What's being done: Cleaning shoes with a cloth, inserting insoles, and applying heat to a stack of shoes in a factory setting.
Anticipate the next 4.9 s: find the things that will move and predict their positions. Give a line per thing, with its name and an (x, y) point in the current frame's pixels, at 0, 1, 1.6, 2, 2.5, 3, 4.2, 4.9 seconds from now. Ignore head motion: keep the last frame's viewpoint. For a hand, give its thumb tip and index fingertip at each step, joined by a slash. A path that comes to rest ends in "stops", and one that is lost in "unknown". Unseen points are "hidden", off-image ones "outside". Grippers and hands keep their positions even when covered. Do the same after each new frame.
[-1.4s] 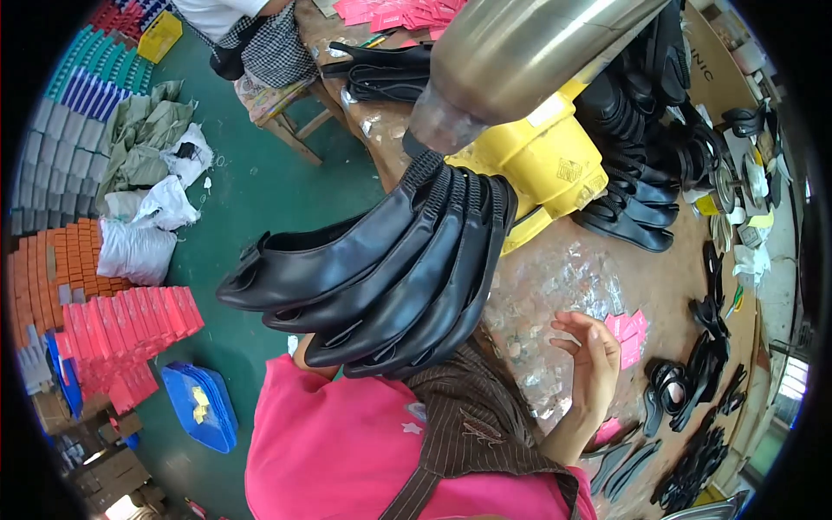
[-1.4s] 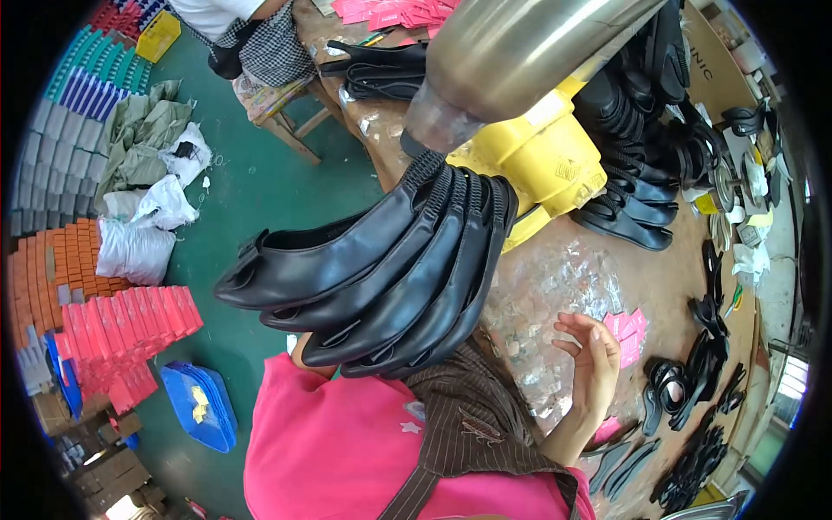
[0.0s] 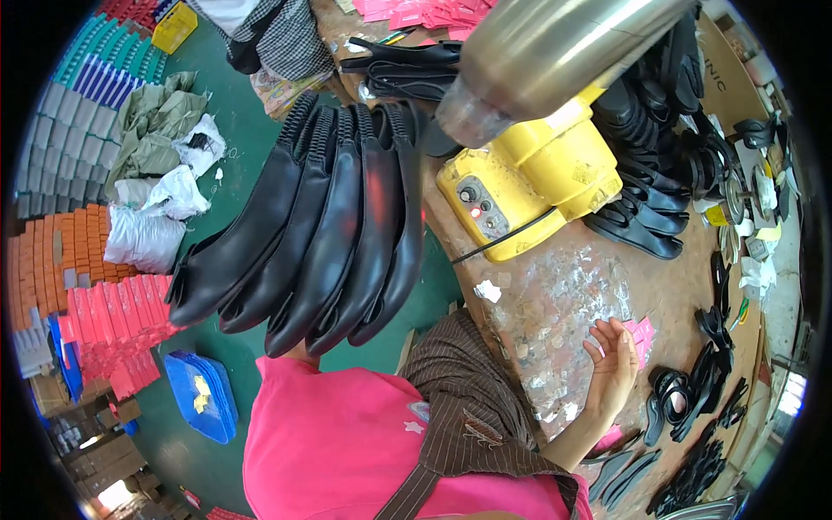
stack of black slingback shoes: (318, 227) (444, 88) (444, 88) (444, 88) (444, 88) (444, 88) (444, 88) hidden
black slingback shoe with bow: (672, 394) (672, 394) (698, 396) (639, 344) (613, 290) (591, 318) (581, 404) (554, 379)
black slingback shoe with bow: hidden (674, 391) (698, 400) (625, 362) (632, 261) (593, 283) (579, 300) (579, 300)
black insole with white logo: (614, 447) (614, 447) (614, 447) (614, 447) (605, 446) (612, 448) (554, 444) (573, 406)
left hand: (277, 118)/(312, 111) (343, 116)/(345, 102) (582, 342)/(578, 348) (628, 312)/(622, 301) (619, 260)/(628, 237) (584, 290)/(581, 276) (544, 432)/(587, 378) (521, 345)/(546, 326)
right hand: (626, 336)/(612, 320) (649, 388)/(654, 386) (675, 419)/(678, 420) (605, 409)/(606, 406) (605, 447)/(615, 451) (628, 439)/(636, 425) (582, 433)/(585, 428) (553, 413)/(580, 389)

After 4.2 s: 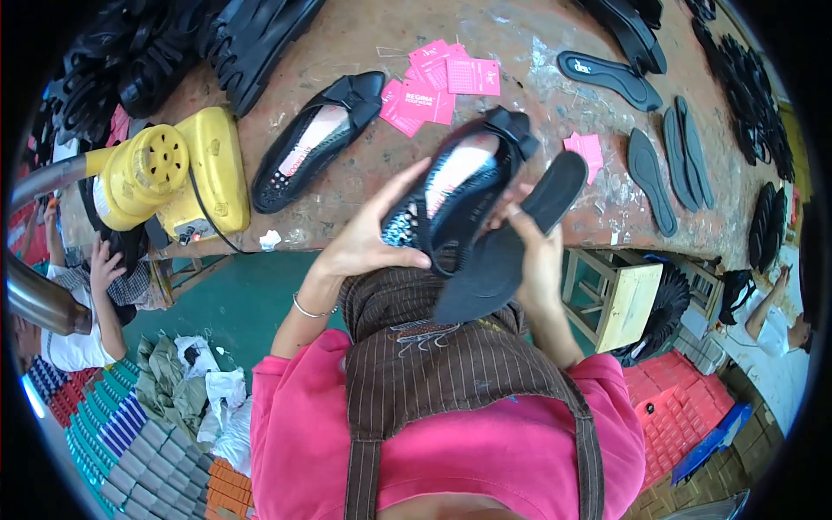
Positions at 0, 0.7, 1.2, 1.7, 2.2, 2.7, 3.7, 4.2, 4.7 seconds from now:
black slingback shoe with bow: (458, 188) (426, 194) (425, 196) (428, 200) (437, 203) (462, 163) (464, 144) (455, 140) (467, 143)
black insole with white logo: (511, 243) (462, 195) (451, 199) (428, 197) (442, 198) (464, 157) (455, 161) (451, 151) (461, 157)
left hand: (430, 273)/(424, 163) (351, 221)/(336, 188) (375, 215)/(342, 184) (367, 205)/(348, 185) (346, 191)/(346, 187) (442, 249)/(425, 255) (460, 269)/(457, 240) (451, 260)/(452, 229) (457, 257)/(455, 233)
right hand: (521, 202)/(528, 187) (454, 227)/(432, 180) (430, 218)/(407, 197) (407, 213)/(385, 192) (410, 230)/(383, 214) (471, 120)/(495, 86) (461, 178)/(460, 134) (442, 174)/(448, 133) (459, 149)/(463, 133)

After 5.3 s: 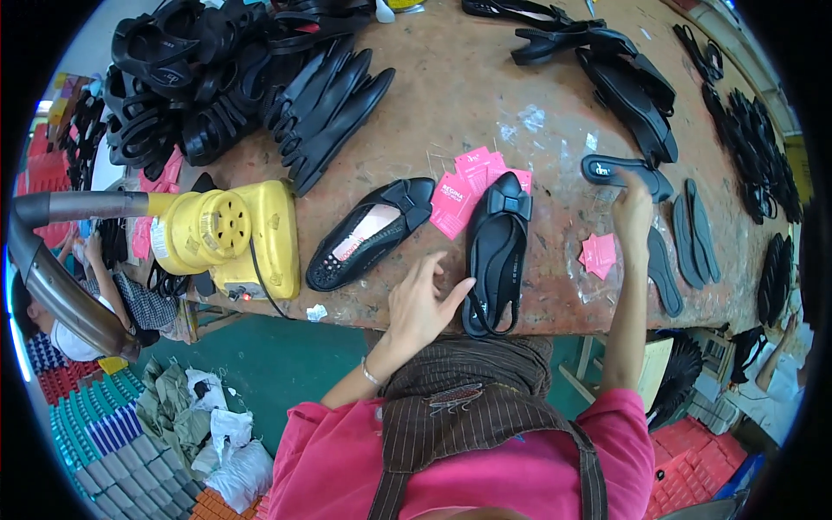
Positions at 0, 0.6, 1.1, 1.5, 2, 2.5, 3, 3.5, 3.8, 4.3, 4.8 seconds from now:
black slingback shoe with bow: (497, 253) (400, 289) (360, 253) stops
black slingback shoe with bow: (369, 233) (369, 233) (373, 223) (419, 228) (470, 294) (453, 297) (455, 293) (460, 297) (471, 279) (499, 257) (496, 257)
black insole with white logo: (494, 266) (391, 294) (352, 263) stops
black insole with white logo: (627, 174) (634, 175) (685, 220) (652, 275) (532, 307) (472, 295) (463, 294) (464, 296) (475, 278) (491, 273) (483, 275)
left hand: (465, 285)/(453, 265) (357, 282)/(354, 265) (333, 226)/(334, 208) (359, 247)/(366, 231) (440, 271)/(448, 256) (389, 315)/(371, 292) (398, 295)/(380, 278) (386, 279)/(385, 277) (414, 303)/(408, 310) (479, 357)/(482, 330) (477, 350)/(482, 328)
right hand: (624, 198)/(618, 174) (650, 172)/(647, 158) (714, 194)/(685, 162) (688, 266)/(669, 220) (518, 322)/(513, 292) (436, 310)/(425, 294) (430, 303)/(417, 287) (437, 319)/(419, 298) (499, 262)/(501, 241) (488, 290)/(488, 260) (486, 259)/(487, 227)

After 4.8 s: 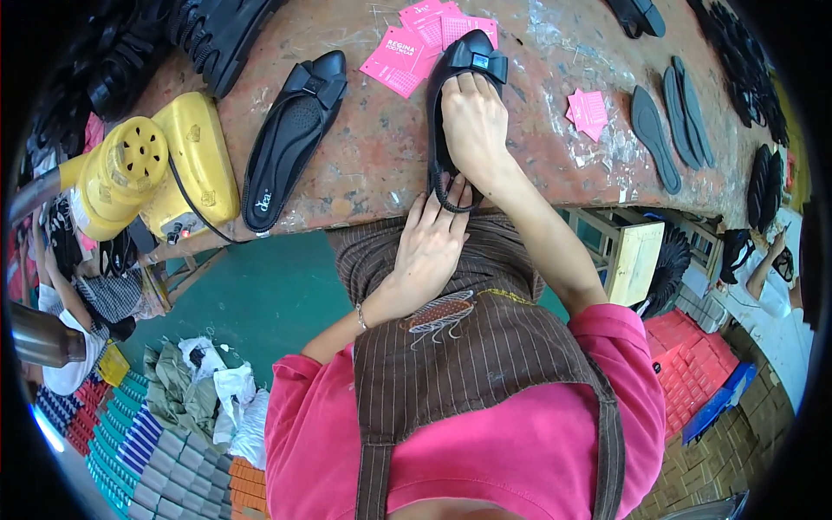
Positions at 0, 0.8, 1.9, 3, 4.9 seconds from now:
black slingback shoe with bow: (465, 117) (475, 118) (340, 82) (252, 145) (252, 145)
black slingback shoe with bow: (637, 16) (637, 16) outside (463, 105) (429, 173)
black insole with white logo: (452, 143) (458, 138) (334, 104) (250, 159) (250, 159)
black insole with white logo: (654, 136) (654, 136) (654, 136) (681, 136) (436, 169)
left hand: (461, 230)/(461, 204) (455, 229)/(460, 204) (307, 114)/(299, 110) (419, 131)/(410, 101) (357, 169)/(352, 166)
right hand: (454, 122)/(449, 86) (456, 109)/(465, 82) (616, 10)/outside (667, 160)/(681, 136) (405, 194)/(379, 181)

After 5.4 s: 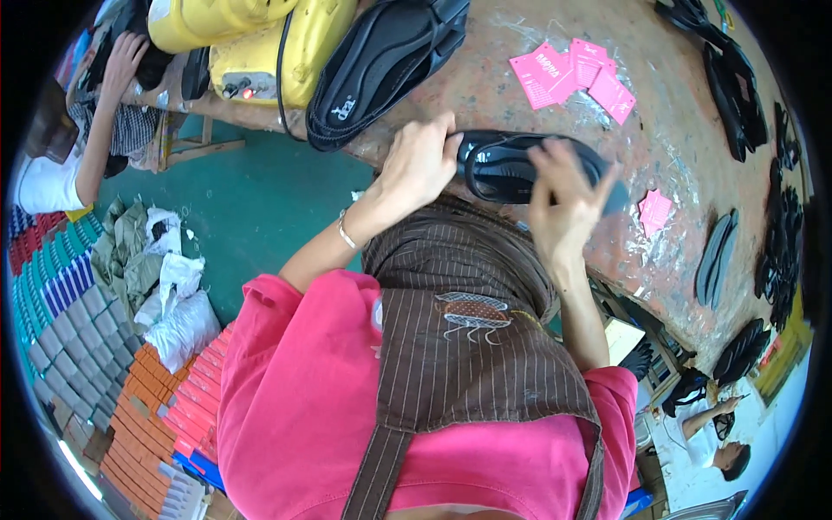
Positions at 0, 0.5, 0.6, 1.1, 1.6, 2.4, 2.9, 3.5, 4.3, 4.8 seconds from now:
black slingback shoe with bow: (526, 166) (552, 160) (553, 156) (554, 157) (553, 159) (547, 158) (456, 30) (396, 45) stops
black slingback shoe with bow: (673, 15) (673, 15) (673, 15) (673, 15) (673, 15) (673, 15) (673, 15) (673, 15) outside (525, 175)
black insole with white logo: (539, 169) (552, 206) (531, 211) (546, 166) (540, 165) (531, 174) (444, 49) (378, 57) stops
black insole with white logo: (745, 103) (745, 103) (745, 103) (745, 103) (745, 103) (745, 103) (741, 101) (710, 208) (700, 217) (701, 275)
left hand: (455, 140)/(445, 142) (500, 270)/(508, 250) (494, 268)/(509, 241) (490, 256)/(514, 220) (501, 254)/(507, 231) (492, 216)/(473, 219) (433, 59)/(420, 52) outside (717, 37)/(713, 30) (477, 200)/(495, 185)
right hand: (545, 176)/(542, 149) (564, 221)/(575, 216) (533, 244)/(541, 215) (549, 174)/(574, 143) (543, 172)/(565, 136) (568, 165)/(566, 144) (758, 121)/(744, 114) (721, 227)/(712, 198) (703, 230)/(706, 205) (705, 263)/(712, 231)

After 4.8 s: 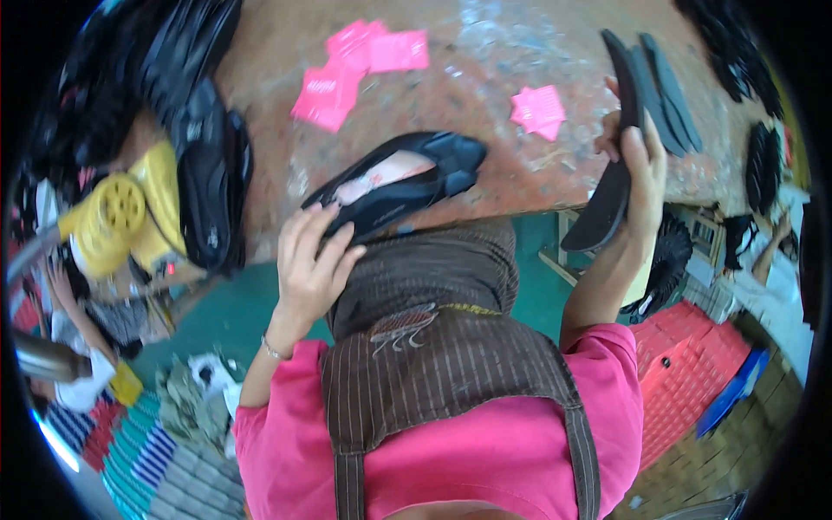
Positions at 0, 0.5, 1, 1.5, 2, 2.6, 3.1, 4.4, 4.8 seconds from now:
black slingback shoe with bow: (397, 182) (393, 188) (399, 189) (408, 185) (421, 153) (421, 144) (430, 150) (410, 140) (407, 144)
black insole with white logo: (621, 149) (402, 196) (383, 191) (390, 188) (400, 159) (402, 165) (413, 170) (407, 159) (407, 161)
left hand: (349, 243)/(349, 224) (326, 221)/(298, 199) (331, 211)/(311, 195) (317, 200)/(313, 197) (421, 260)/(406, 256) (432, 270)/(420, 223) (423, 261)/(419, 226) (423, 256)/(415, 204) (368, 195)/(351, 211)
right hand: (618, 131)/(608, 87) (396, 218)/(371, 200) (366, 212)/(344, 197) (388, 221)/(354, 204) (424, 116)/(440, 86) (412, 156)/(394, 126) (415, 169)/(409, 130) (402, 130)/(411, 121) (493, 28)/(482, 12)

